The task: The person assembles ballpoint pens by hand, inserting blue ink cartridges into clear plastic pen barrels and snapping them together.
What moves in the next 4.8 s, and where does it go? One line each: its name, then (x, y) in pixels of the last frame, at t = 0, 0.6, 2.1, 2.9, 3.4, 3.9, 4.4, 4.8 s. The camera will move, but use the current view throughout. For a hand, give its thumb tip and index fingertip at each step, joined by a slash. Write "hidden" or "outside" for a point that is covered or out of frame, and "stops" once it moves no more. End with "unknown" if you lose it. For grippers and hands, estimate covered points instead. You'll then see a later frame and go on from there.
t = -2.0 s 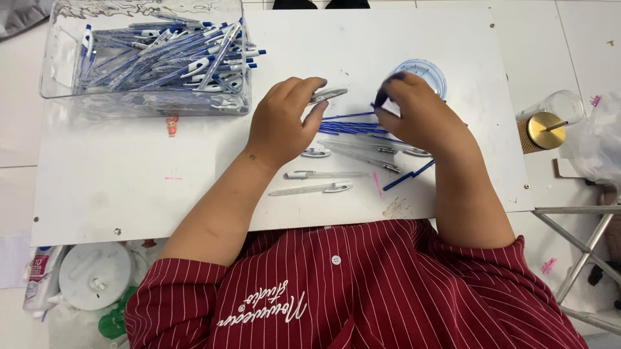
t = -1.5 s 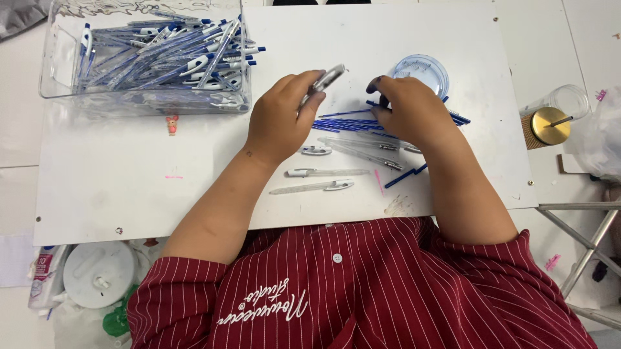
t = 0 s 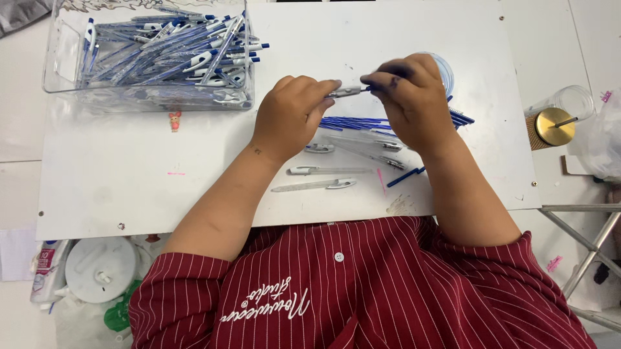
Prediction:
clear pen barrel with white clip: (312, 148) (312, 148) (312, 148) (312, 148) (320, 145) (321, 144) (329, 118) (332, 99)
dark blue pen plunger: (371, 88) (379, 85) (366, 100) hidden hidden hidden hidden hidden
left hand: (328, 101)/(338, 85) (324, 97)/(334, 79) (338, 104)/(338, 98) (321, 147)/(313, 132) (318, 143)/(309, 147) (324, 157)/(315, 143) (324, 119)/(319, 124) (318, 105)/(332, 98)
right hand: (375, 81)/(365, 78) (376, 90)/(378, 82) (369, 91)/(366, 113) (417, 58)/(414, 60) (416, 84)/(416, 84) (430, 77)/(435, 76) (417, 65)/(417, 64) (367, 97)/(364, 92)

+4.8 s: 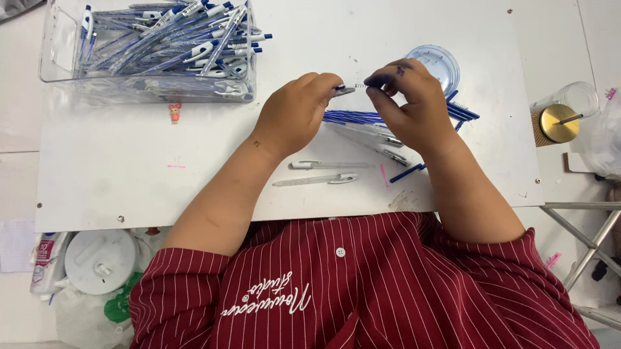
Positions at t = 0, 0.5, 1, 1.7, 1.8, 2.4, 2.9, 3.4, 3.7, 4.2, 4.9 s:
clear pen barrel with white clip: (339, 92) (342, 98) (333, 83) (324, 67) (325, 66) (340, 95) (331, 83) (335, 86) (343, 90) (344, 103) (342, 99)
thin blue ink refill: hidden hidden hidden (373, 73) (378, 67) (360, 93) hidden hidden hidden hidden hidden
dark blue pen plunger: hidden hidden hidden hidden hidden hidden (405, 115) (389, 109) (377, 86) (370, 103) (366, 96)
left hand: (322, 98)/(336, 90) (334, 98)/(343, 94) (335, 89)/(336, 78) (316, 80)/(322, 60) (311, 82)/(328, 54) (331, 104)/(346, 78) (321, 91)/(323, 85) (327, 95)/(330, 86) (337, 99)/(347, 80) (346, 112)/(352, 75) (343, 106)/(348, 77)
right hand: (372, 90)/(369, 85) (366, 95)/(364, 91) (360, 90)/(362, 83) (387, 78)/(376, 73) (399, 69)/(383, 65) (357, 101)/(357, 70) (411, 118)/(404, 106) (386, 111)/(389, 101) (380, 90)/(376, 83) (375, 101)/(370, 85) (371, 89)/(368, 93)

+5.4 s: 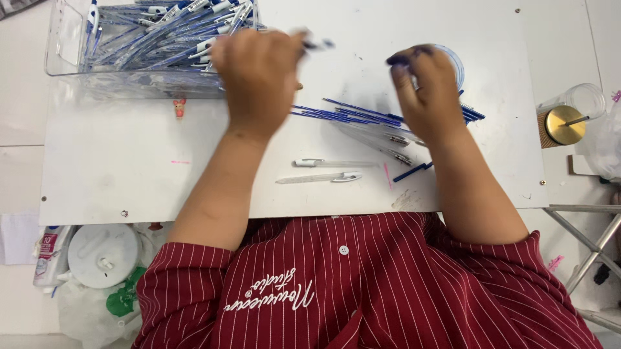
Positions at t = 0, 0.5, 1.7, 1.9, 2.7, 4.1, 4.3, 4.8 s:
clear pen barrel with white clip: (306, 45) (205, 63) stops
clear pen barrel with white clip: (335, 163) (335, 163) (347, 90) (349, 89) (332, 75) (341, 79) (342, 79) (331, 61)
thin blue ink refill: hidden hidden hidden hidden hidden hidden (353, 115) (396, 60)
left hand: (304, 39)/(294, 44) (326, 94)/(332, 76) (335, 97)/(337, 94) (338, 96)/(341, 92) (336, 84)/(336, 64) (337, 90)/(335, 84) (337, 89)/(333, 87) (326, 75)/(324, 66)
right hand: (397, 65)/(389, 63) (413, 59)/(411, 62) (432, 59)/(439, 58) (424, 55)/(425, 53) (423, 56)/(424, 56) (362, 114)/(364, 107) (360, 113)/(368, 106) (401, 71)/(387, 65)

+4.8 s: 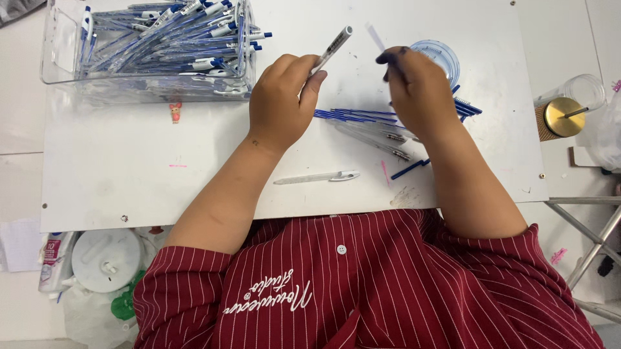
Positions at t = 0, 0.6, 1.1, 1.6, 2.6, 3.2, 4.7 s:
clear pen barrel with white clip: (323, 59) (333, 71) (345, 90) (336, 75) (345, 87) (341, 80) (211, 42)
thin blue ink refill: (390, 56) (448, 46) (386, 75) (330, 80) (340, 89) (336, 82) hidden
dark blue pen plunger: (402, 114) (402, 114) (402, 114) (399, 108) (393, 80) (385, 73) hidden
left hand: (319, 74)/(317, 65) (326, 85)/(327, 76) (337, 100)/(339, 93) (326, 89)/(322, 89) (335, 92)/(341, 82) (330, 88)/(336, 78) (346, 138)/(339, 136)
right hand: (396, 67)/(381, 62) (470, 36)/(442, 41) (388, 75)/(372, 60) (408, 109)/(411, 104) (379, 87)/(381, 66) (393, 70)/(391, 67) (408, 58)/(406, 59)

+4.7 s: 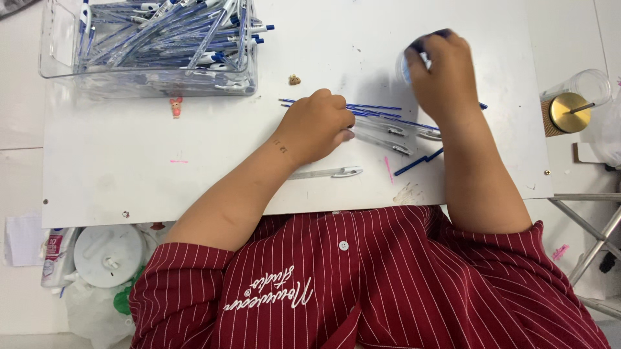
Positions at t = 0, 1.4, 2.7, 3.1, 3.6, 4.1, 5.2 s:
clear pen barrel with white clip: (375, 141) (351, 74) (356, 68) (363, 65) (367, 69) (340, 45) (357, 60)
thin blue ink refill: hidden hidden hidden hidden hidden (357, 107) (456, 25)
left hand: (348, 134)/(340, 132) (331, 77)/(322, 85) (328, 76)/(320, 90) (327, 72)/(327, 87) (336, 83)/(341, 86) (320, 59)/(318, 78) (334, 74)/(332, 90)
right hand: (411, 52)/(409, 53) (440, 53)/(442, 51) (437, 45)/(428, 36) (421, 49)/(413, 42) (403, 55)/(408, 46) (370, 113)/(366, 103) (461, 20)/(441, 26)

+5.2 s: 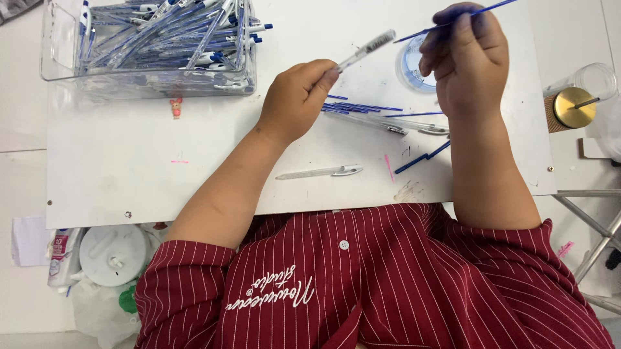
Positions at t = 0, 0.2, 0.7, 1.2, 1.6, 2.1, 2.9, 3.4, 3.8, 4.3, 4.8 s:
clear pen barrel with white clip: (356, 57) (361, 66) (361, 60) (342, 45) (346, 57) (352, 64) (353, 67) (354, 60) (351, 60) (352, 67) (359, 79)
thin blue ink refill: (456, 20) (463, 20) (365, 58) (338, 49) (342, 60) (348, 67) (350, 68) (350, 63) (347, 61) (349, 68) (354, 80)
dark blue pen plunger: hidden hidden hidden hidden hidden hidden (394, 105) (397, 55) (402, 49) (409, 52) (399, 75)
bunch of dark blue pen plungers: hidden hidden hidden (459, 99) (455, 94) (397, 108) (373, 109) stops
left hand: (333, 72)/(331, 88) (336, 78)/(329, 96) (333, 76)/(332, 89) (319, 67)/(313, 78) (326, 75)/(315, 84) (333, 81)/(324, 91) (332, 81)/(321, 93) (330, 77)/(336, 68) (325, 74)/(337, 65) (328, 76)/(338, 68) (334, 87)/(344, 79)
right hand: (462, 15)/(441, 21) (480, 11)/(456, 18) (396, 60)/(385, 51) (455, 90)/(465, 91) (459, 107)/(468, 98) (399, 110)/(399, 95) (415, 110)/(416, 105) (410, 68)/(412, 55) (424, 54)/(424, 45) (425, 53)/(422, 45) (404, 66)/(402, 78)

